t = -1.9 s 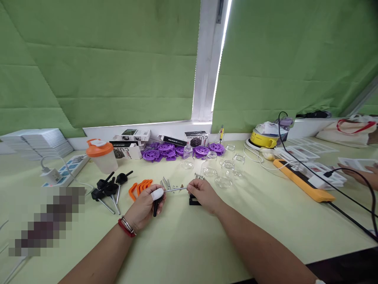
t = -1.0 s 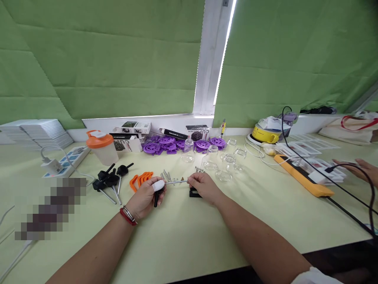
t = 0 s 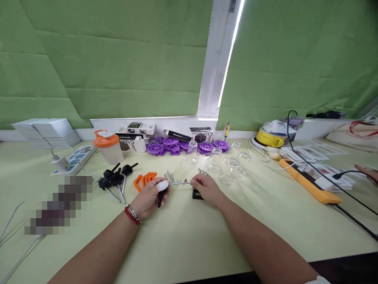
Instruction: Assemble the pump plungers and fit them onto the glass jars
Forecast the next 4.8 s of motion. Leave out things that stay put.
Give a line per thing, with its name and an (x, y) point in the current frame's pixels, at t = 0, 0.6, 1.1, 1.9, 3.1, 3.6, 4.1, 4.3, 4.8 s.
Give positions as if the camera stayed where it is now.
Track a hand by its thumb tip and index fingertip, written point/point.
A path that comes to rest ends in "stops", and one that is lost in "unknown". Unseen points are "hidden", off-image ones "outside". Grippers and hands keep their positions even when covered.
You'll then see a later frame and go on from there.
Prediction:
black pump plunger with metal rod: (167, 187) (166, 188) (168, 188) (164, 158) (165, 161) stops
black pump plunger with metal rod: (126, 173) (126, 173) (126, 173) (126, 173) hidden (133, 157) (125, 155) (138, 162) (151, 176)
left hand: (171, 181)/(169, 183) (171, 183)/(169, 184) (172, 185)/(173, 185) (165, 153)/(162, 152) (140, 163)/(139, 159) (133, 161)/(139, 156) (131, 152)/(128, 152) (145, 158)/(141, 159) (158, 171)/(152, 172)
right hand: (191, 180)/(192, 187) (190, 179)/(195, 190) (192, 178)/(196, 187) (197, 173)/(205, 186) (200, 172)/(203, 181) (189, 182)/(184, 184) (185, 182)/(184, 188) (184, 183)/(182, 188) (174, 196)/(170, 194)

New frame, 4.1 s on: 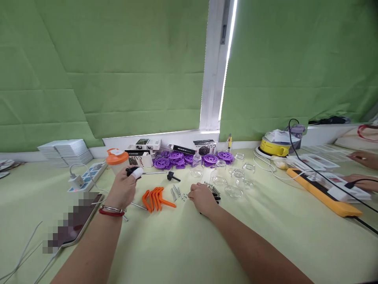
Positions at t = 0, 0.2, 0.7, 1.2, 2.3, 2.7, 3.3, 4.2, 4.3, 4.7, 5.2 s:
black pump plunger with metal rod: (137, 172) (149, 178) (160, 192) (161, 191) (174, 196) (176, 199) stops
left hand: (142, 169)/(139, 169) (154, 174)/(150, 175) (167, 185)/(160, 187) (168, 194)/(163, 181) (177, 197)/(175, 194) (183, 203)/(181, 198) (183, 203)/(180, 200) stops
right hand: (193, 197)/(192, 203) (192, 198)/(190, 203) (183, 211)/(178, 210) (181, 206)/(181, 211) (199, 191)/(201, 193) (200, 190)/(201, 192) (199, 191)/(201, 194) (199, 189)/(201, 201) (200, 189)/(201, 199) (199, 192)/(200, 197) (200, 188)/(202, 203)

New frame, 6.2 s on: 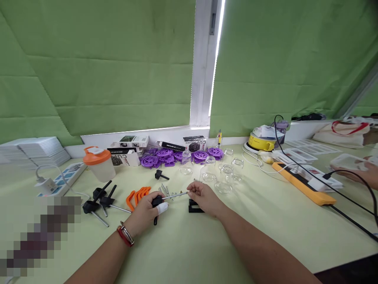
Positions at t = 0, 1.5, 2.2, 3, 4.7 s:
black pump plunger with metal rod: (162, 200) (163, 201) (162, 201) (163, 202) (152, 172)
left hand: (169, 206)/(167, 200) (170, 206)/(167, 203) (171, 206)/(168, 201) (171, 208)/(168, 204) (150, 173)/(148, 169)
right hand: (189, 193)/(188, 193) (188, 193)/(192, 202) (188, 193)/(191, 202) (190, 195)/(191, 199) (192, 191)/(192, 194)

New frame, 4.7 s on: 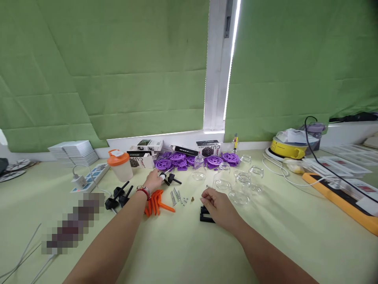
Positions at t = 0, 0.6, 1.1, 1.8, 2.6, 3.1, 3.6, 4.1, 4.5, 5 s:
black pump plunger with metal rod: hidden hidden (125, 200) (131, 193) (168, 212) stops
left hand: (162, 177)/(161, 172) (128, 194)/(130, 190) (133, 199)/(128, 198) (144, 192)/(139, 183) (170, 206)/(173, 202) (175, 217)/(176, 212) stops
right hand: (203, 199)/(203, 202) (207, 196)/(207, 199) (205, 200)/(203, 204) (193, 199)/(193, 205) (198, 202)/(201, 204) (198, 203)/(200, 205) (198, 209)/(201, 211) (199, 209)/(203, 213) (198, 208)/(200, 207) (197, 209)/(200, 207)

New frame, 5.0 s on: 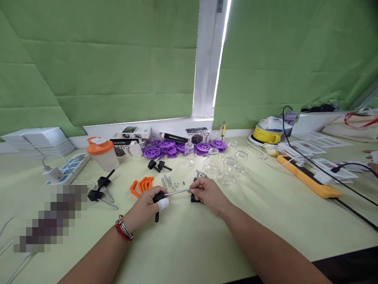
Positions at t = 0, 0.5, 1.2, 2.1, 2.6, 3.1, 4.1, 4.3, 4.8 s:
right hand: (189, 191)/(191, 189) (190, 190)/(191, 191) (189, 188)/(193, 196) (190, 193)/(191, 191) (189, 189)/(193, 198) (189, 187)/(194, 195) (189, 193)/(191, 191) stops

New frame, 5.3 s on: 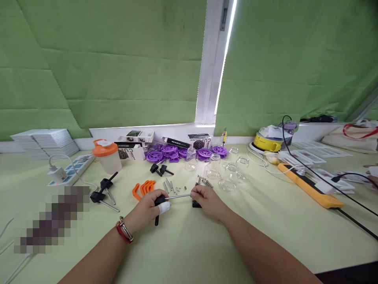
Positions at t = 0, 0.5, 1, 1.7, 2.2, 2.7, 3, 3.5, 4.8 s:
black pump plunger with metal rod: (164, 200) (164, 200) (164, 199) (164, 199) (166, 201) (132, 172) (140, 165) (143, 171) (143, 171)
black pump plunger with metal rod: (97, 198) (97, 198) (97, 198) (97, 198) (97, 198) (97, 198) (97, 198) (97, 198) (129, 186)
left hand: (170, 204)/(169, 203) (170, 205)/(169, 203) (170, 204)/(168, 202) (170, 204)/(169, 203) (172, 207)/(170, 206) (139, 170)/(138, 167) (145, 163)/(143, 162) (138, 170)/(137, 164) (140, 190)/(135, 180)
right hand: (191, 193)/(194, 200) (192, 196)/(191, 197) (191, 195)/(190, 195) (192, 197)/(190, 196) (193, 197)/(193, 201) (193, 193)/(190, 189) (192, 194)/(189, 193) (194, 193)/(191, 192) (188, 189)/(189, 190)

